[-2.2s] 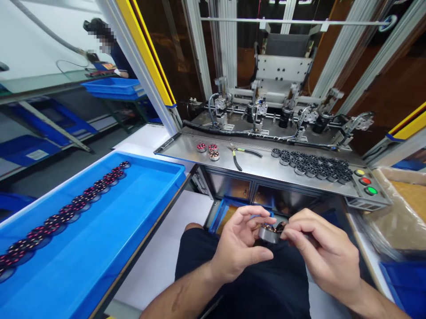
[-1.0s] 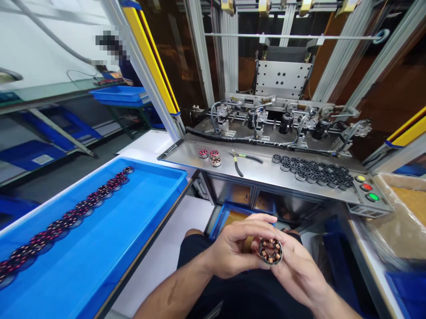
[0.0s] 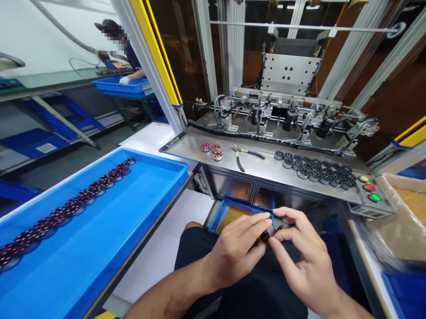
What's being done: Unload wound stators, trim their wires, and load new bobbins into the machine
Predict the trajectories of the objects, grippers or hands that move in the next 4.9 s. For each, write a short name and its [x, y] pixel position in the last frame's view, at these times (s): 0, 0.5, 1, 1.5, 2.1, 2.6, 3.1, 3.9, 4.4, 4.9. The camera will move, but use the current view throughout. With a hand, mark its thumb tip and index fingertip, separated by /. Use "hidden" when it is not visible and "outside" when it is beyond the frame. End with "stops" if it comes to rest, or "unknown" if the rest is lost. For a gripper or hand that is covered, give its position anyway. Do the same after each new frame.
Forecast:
copper-wound stator: [268, 232] [263, 240] [257, 237] [259, 238] [215, 215] [203, 219] [241, 224] [241, 226] [238, 228] [240, 232]
green and black wire cutters: [242, 154] [242, 154] [242, 154] [242, 154] [236, 152] [256, 152] [266, 255] [261, 254] stops
left hand: [262, 238]/[278, 222] [261, 248]/[272, 233] [262, 253]/[263, 225] [265, 256]/[264, 226] [219, 223]/[219, 208] [204, 216]/[208, 210] [247, 235]/[246, 215] [247, 238]/[248, 217] [240, 231]/[243, 221] [242, 236]/[244, 226]
right hand: [275, 244]/[276, 246] [275, 266]/[280, 244] [274, 261]/[277, 244] [278, 242]/[278, 252] [235, 158]/[243, 148] [261, 158]/[255, 157] [262, 274]/[262, 243] [262, 268]/[256, 241] [267, 269]/[255, 241] [268, 267]/[257, 241]

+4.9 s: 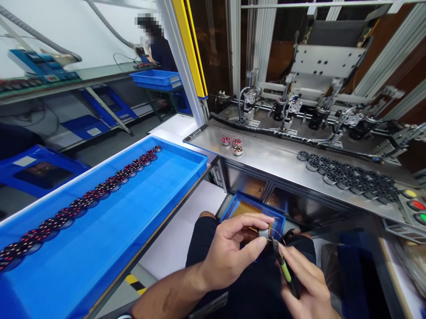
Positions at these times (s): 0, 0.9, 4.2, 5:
copper-wound stator: [263, 236] [267, 238] [231, 230] [158, 153]
green and black wire cutters: [283, 264] [292, 252] hidden [265, 150]
left hand: [265, 241]/[268, 230] [266, 255]/[273, 237] [229, 259]/[226, 207] [168, 153]/[163, 149]
right hand: [287, 277]/[279, 248] [292, 267]/[287, 238] unknown

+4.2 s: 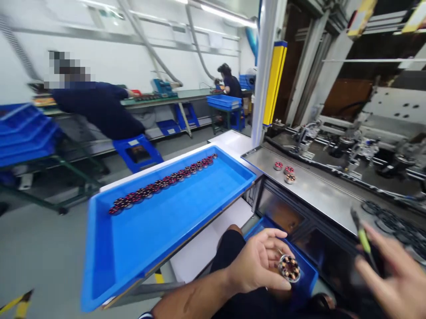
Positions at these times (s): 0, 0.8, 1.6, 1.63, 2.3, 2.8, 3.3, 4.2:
copper-wound stator: [289, 269] [215, 162] stops
red-wound stator: [278, 166] [278, 166] [278, 166] [278, 166] [280, 192] [345, 318] [333, 295] [351, 318]
left hand: [289, 303]/[283, 239] [223, 164]/[220, 160] [257, 157]/[257, 152] [263, 157]/[262, 154] [287, 201]/[279, 178] outside/[354, 287] outside/[346, 271] outside/[362, 292]

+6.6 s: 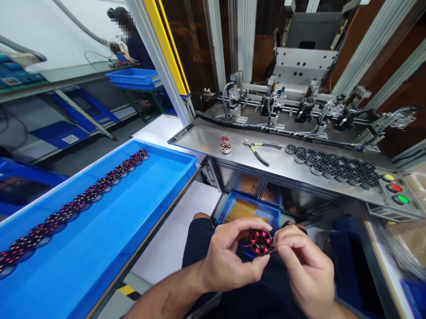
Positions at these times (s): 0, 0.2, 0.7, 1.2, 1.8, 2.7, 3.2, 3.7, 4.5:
red-wound stator: [261, 243] [263, 246] [264, 247] [270, 252] [272, 250] [272, 254] [272, 246] [273, 242] [277, 244]
left hand: [266, 257]/[269, 227] [265, 262]/[274, 235] [267, 261]/[273, 234] [279, 281]/[281, 247] [285, 275]/[272, 241] [251, 264]/[260, 234] [256, 271]/[253, 236] [269, 249]/[274, 237] [269, 235]/[283, 247]
right hand: [281, 248]/[280, 256] [284, 250]/[281, 246] [282, 267]/[278, 270] [279, 274]/[276, 270] [289, 254]/[286, 259] [291, 247]/[287, 256] [292, 245]/[288, 254] [296, 260]/[301, 236] [298, 245]/[289, 249]

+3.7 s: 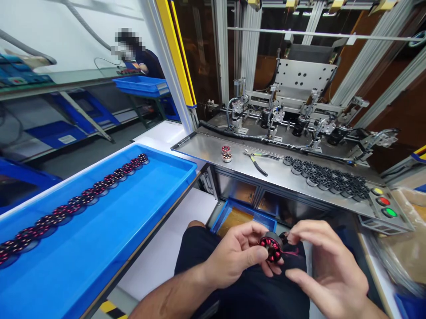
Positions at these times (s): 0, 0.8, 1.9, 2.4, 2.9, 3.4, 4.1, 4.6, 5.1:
red-wound stator: [271, 247] [274, 249] [268, 255] [270, 240] [266, 226] [272, 239] [271, 240] [270, 252] [246, 257]
left hand: [267, 254]/[272, 243] [267, 241]/[280, 252] [266, 236]/[287, 266] [270, 261]/[270, 229] [264, 246]/[259, 225] [269, 260]/[264, 223] [275, 263]/[275, 231] [266, 262]/[283, 245] [251, 269]/[264, 253]
right hand: [292, 265]/[296, 241] [293, 251]/[285, 253] [290, 246]/[284, 252] [289, 233]/[287, 243] [271, 242]/[269, 263] [282, 247]/[264, 236] [288, 254]/[287, 259] [295, 266]/[293, 268] [279, 269]/[280, 253]

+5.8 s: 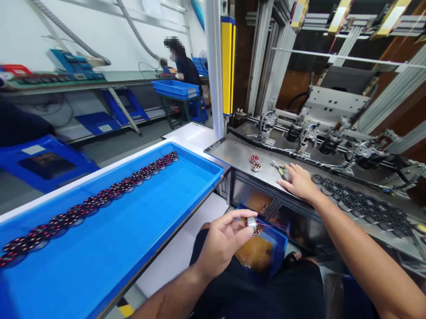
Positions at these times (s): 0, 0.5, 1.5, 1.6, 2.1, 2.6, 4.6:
green and black wire cutters: [282, 171] [310, 179] [303, 287] [302, 286] [305, 291] [306, 286] [314, 292]
red-wound stator: [251, 224] [259, 231] [290, 247] [290, 247] [292, 256] [292, 255] [289, 255]
left hand: [253, 229]/[254, 216] [261, 232]/[262, 222] [297, 262]/[294, 237] [296, 262]/[294, 237] [289, 262]/[299, 251] [289, 266]/[299, 255] [278, 263]/[296, 248]
right hand: [280, 179]/[284, 169] [315, 188]/[304, 182] [305, 303]/[298, 271] [306, 302]/[299, 270] [309, 307]/[300, 270] [309, 301]/[301, 265] outside/[305, 273]

